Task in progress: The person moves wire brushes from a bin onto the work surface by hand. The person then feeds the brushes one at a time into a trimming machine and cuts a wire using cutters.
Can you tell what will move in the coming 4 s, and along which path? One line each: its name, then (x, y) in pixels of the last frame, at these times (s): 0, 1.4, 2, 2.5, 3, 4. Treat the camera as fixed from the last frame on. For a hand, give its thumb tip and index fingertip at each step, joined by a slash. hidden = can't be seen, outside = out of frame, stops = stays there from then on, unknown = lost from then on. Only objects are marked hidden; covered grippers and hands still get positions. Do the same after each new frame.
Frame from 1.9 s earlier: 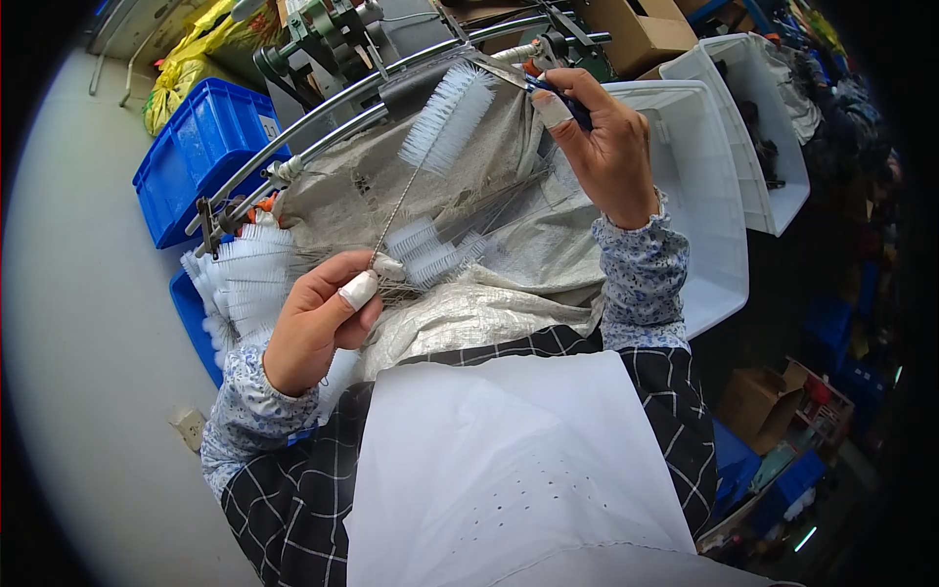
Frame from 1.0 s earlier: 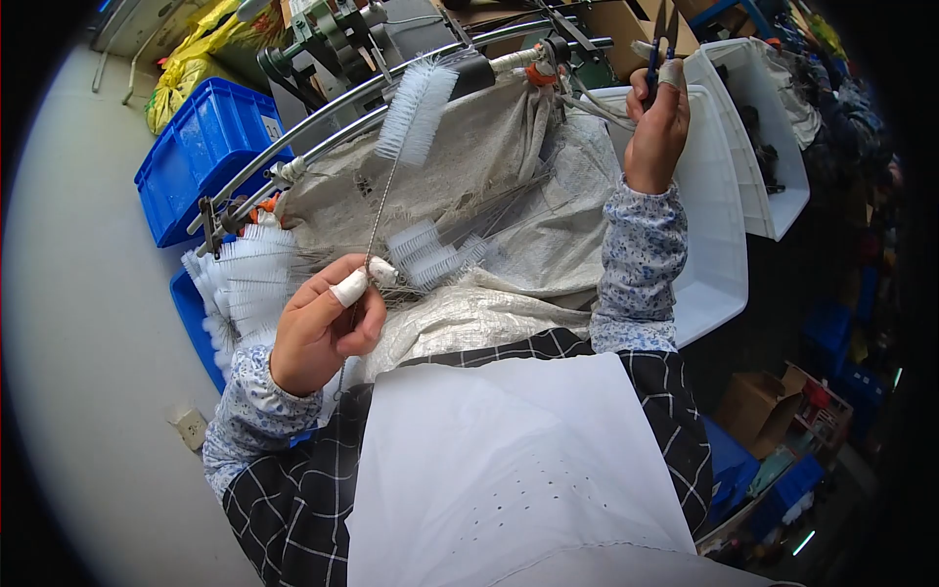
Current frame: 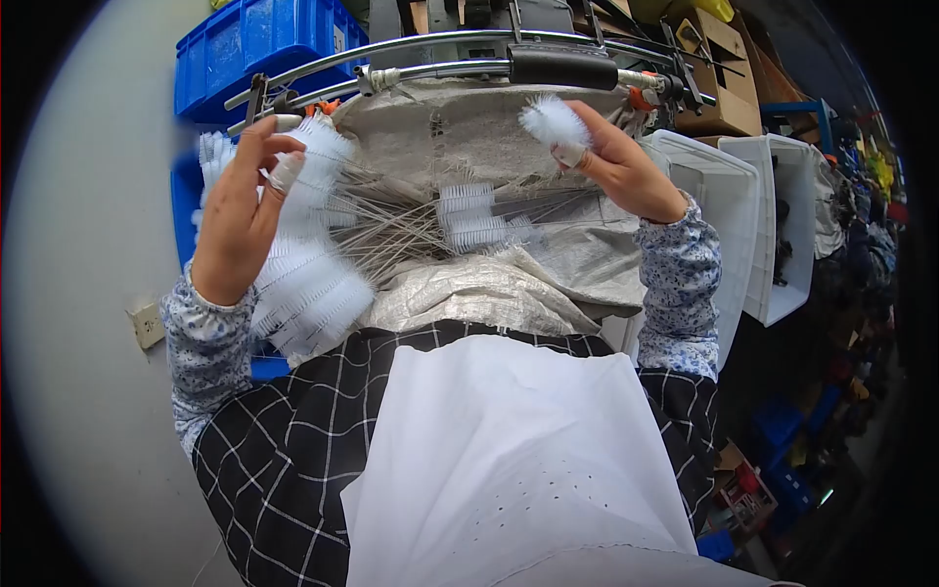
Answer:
white wire bottle brush: (555, 125) outside outside outside outside outside
white wire bottle brush: hidden (307, 161) (235, 147) (250, 148) (216, 163) (261, 116)
left hand: (306, 167)/(300, 131) (273, 158)/(267, 147) (180, 139)/(188, 131) (186, 141)/(193, 130) (159, 160)/(165, 145) (198, 112)/(211, 97)
right hand: (560, 155)/(541, 121) (560, 2)/outside outside (587, 16)/outside (540, 8)/outside outside

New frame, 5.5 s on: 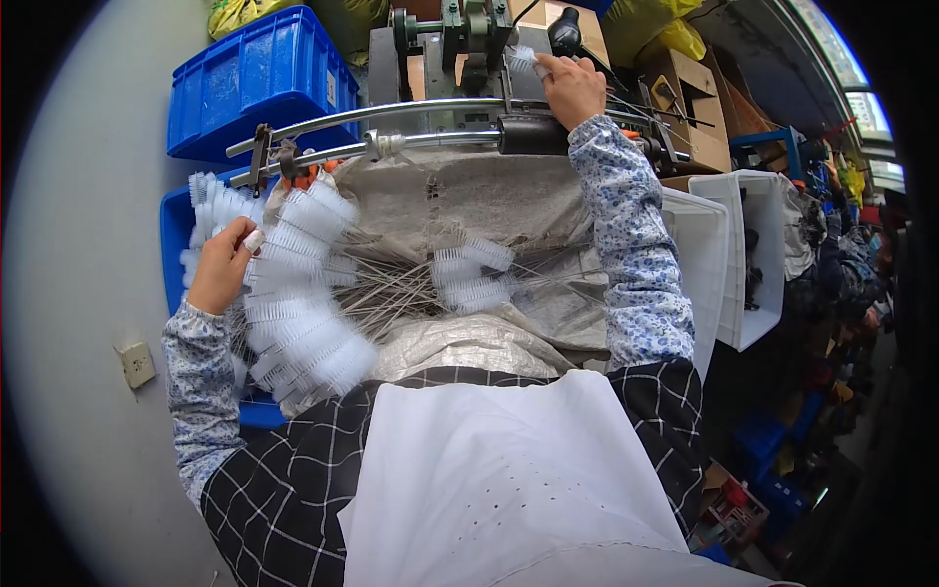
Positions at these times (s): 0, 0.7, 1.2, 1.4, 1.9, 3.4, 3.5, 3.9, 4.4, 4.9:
white wire bottle brush: (521, 60) (521, 61) (518, 61) (520, 61) (520, 58) (519, 57) (516, 56) (530, 57) (511, 56) (482, 53)
white wire bottle brush: hidden hidden hidden hidden hidden (288, 262) (275, 243) (185, 230) (213, 216) (208, 219)
left hand: (255, 235)/(252, 233) (134, 203)/(142, 172) (158, 191)/(170, 164) (166, 188)/(180, 162) (208, 178)/(221, 161) (247, 253)/(240, 256) (230, 229)/(224, 231) (115, 237)/(124, 214) (136, 220)/(145, 196) (130, 224)/(140, 200)
right hand: (547, 74)/(539, 58) (546, 70)/(534, 52) (534, 83)/(526, 72) (531, 83)/(528, 72) (534, 74)/(528, 62) (542, 67)/(526, 49) (538, 63)/(522, 46) (557, 71)/(558, 44) (550, 78)/(557, 61) (521, 74)/(528, 57)

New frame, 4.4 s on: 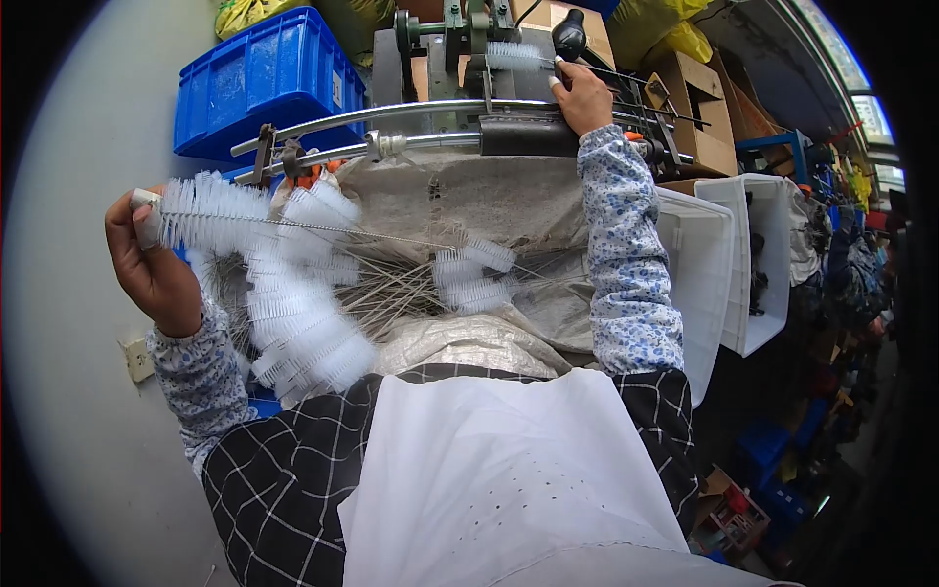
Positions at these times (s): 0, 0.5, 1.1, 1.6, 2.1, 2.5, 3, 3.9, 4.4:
white wire bottle brush: (514, 57) (485, 55) (454, 54) (534, 59) (540, 59) (540, 61) (581, 84) (520, 140) (575, 181)
white wire bottle brush: (216, 214) (211, 217) (234, 215) (233, 214) (243, 216) (256, 213) (324, 214) hidden hidden
left hand: (140, 217)/(150, 194) (135, 220)/(145, 198) (158, 208)/(169, 190) (161, 209)/(174, 190) (170, 208)/(179, 188) (183, 198)/(194, 179) (283, 221)/(278, 198) (529, 214)/(545, 221) (559, 251)/(577, 240)
right hand: (553, 79)/(560, 63) (524, 76)/(530, 58) (497, 75)/(500, 60) (572, 82)/(578, 65) (602, 72)/(598, 60) (605, 73)/(599, 61) (646, 128)/(640, 113) (661, 211)/(646, 201) (655, 168)/(641, 173)

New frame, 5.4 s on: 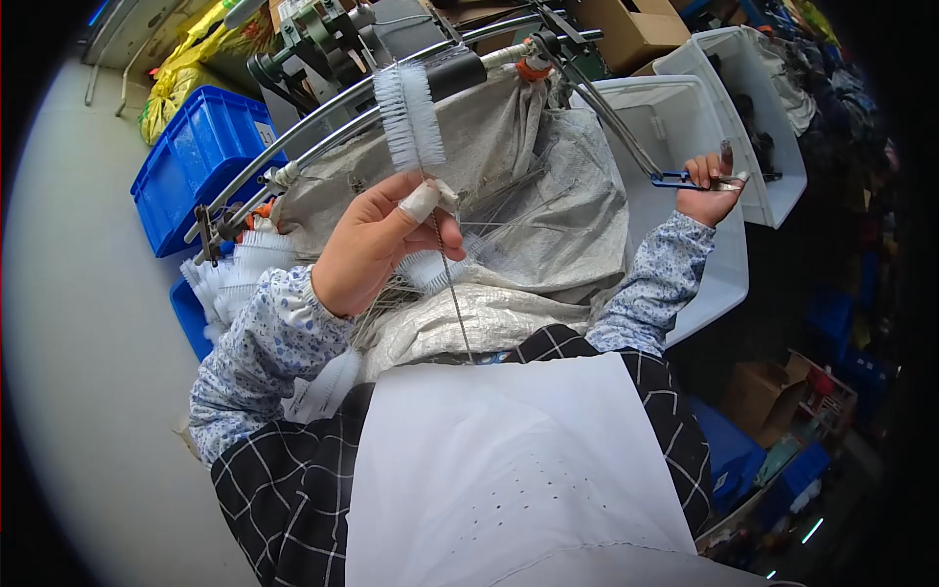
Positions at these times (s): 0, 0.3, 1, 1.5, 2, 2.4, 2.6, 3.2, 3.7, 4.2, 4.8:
blue-handled cutters: (695, 182) (550, 171) (526, 138) (474, 162) (619, 74) hidden hidden hidden hidden hidden hidden
white wire bottle brush: (409, 116) (406, 115) (406, 96) (396, 102) (386, 107) (340, 138) (410, 185) (261, 250) hidden hidden hidden
white wire bottle brush: hidden hidden hidden hidden hidden hidden hidden (242, 293) (271, 182) (371, 33) (369, 32)
left hand: (424, 187)/(453, 198) (423, 185)/(453, 187) (424, 162)/(457, 153) unknown
right hand: (743, 167)/(725, 153) (608, 125)/(555, 94) (505, 162)/(530, 111) (473, 182)/(477, 143) (604, 91)/(606, 76) (608, 37)/(615, 24) (414, 215)/(398, 185) (307, 265)/(307, 252) (295, 176)/(281, 163) (396, 28)/(384, 18) (395, 28)/(381, 19)

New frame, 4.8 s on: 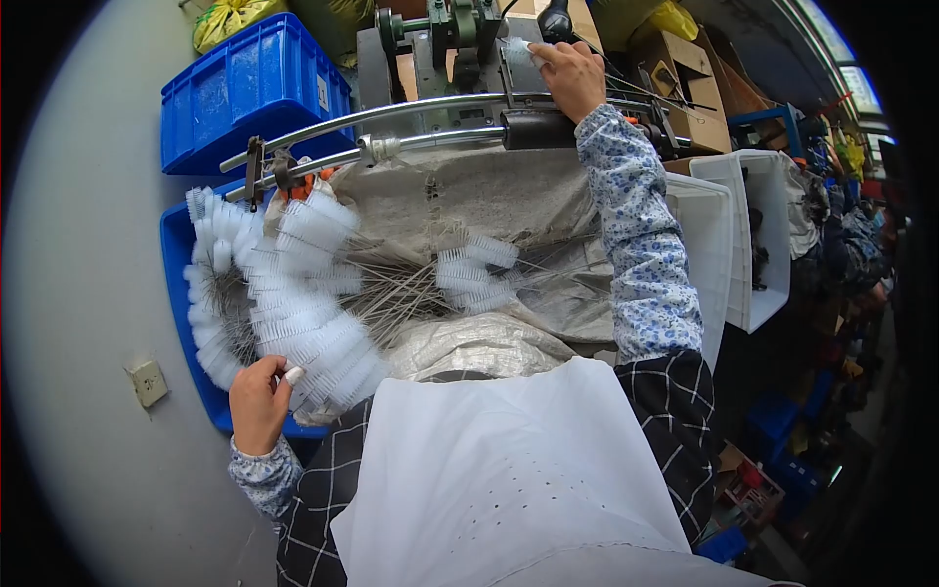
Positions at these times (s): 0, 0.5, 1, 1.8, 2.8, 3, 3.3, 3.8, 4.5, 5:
white wire bottle brush: (516, 51) (513, 47) (520, 48) (444, 49) (527, 47) (532, 51) (532, 46) (520, 171) (492, 258) (492, 258)
white wire bottle brush: (320, 346) (253, 308) (219, 290) (205, 300) (260, 273) (281, 277) (301, 281) (324, 272) (520, 53) (516, 49)
left hand: (294, 375)/(283, 370) (196, 336)/(193, 320) (164, 313)/(161, 291) (143, 322)/(143, 299) (187, 289)/(183, 264) (203, 286)/(203, 259) (218, 281)/(221, 258) (248, 276)/(246, 252) (277, 400)/(266, 387) (275, 407)/(268, 408)
right hand: (543, 62)/(534, 46) (540, 56)/(521, 39) (564, 72)/(570, 52) (492, 70)/(492, 52) (591, 52)/(589, 39) (606, 80)/(595, 68) (606, 59)/(596, 46) (622, 160)/(599, 140) (548, 66)/(539, 50) (544, 61)/(532, 48)

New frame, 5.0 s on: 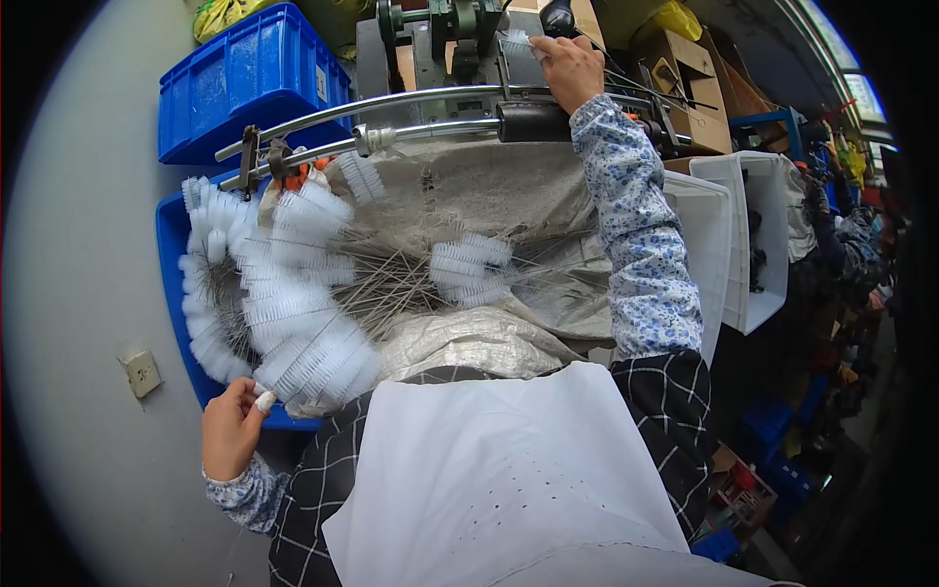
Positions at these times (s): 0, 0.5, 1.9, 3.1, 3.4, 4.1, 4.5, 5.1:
white wire bottle brush: (515, 43) (511, 41) (453, 42) (553, 59) (537, 89) (477, 209) stops
white wire bottle brush: (298, 367) (298, 355) (232, 312) (325, 225) (455, 186) (510, 45) (508, 42) (502, 38)
left hand: (265, 397)/(258, 397) (261, 383)/(261, 383) (176, 345)/(187, 334) (263, 215)/(286, 212) (415, 182)/(426, 176) (339, 229)/(331, 216) (287, 229)/(292, 210) (299, 226)/(308, 191)
right hand: (543, 54)/(531, 41) (540, 50)/(522, 34) (499, 62)/(505, 42) (626, 90)/(616, 74) (490, 195)/(467, 184) (532, 55)/(525, 42) (533, 51)/(519, 36) (537, 45)/(517, 29)

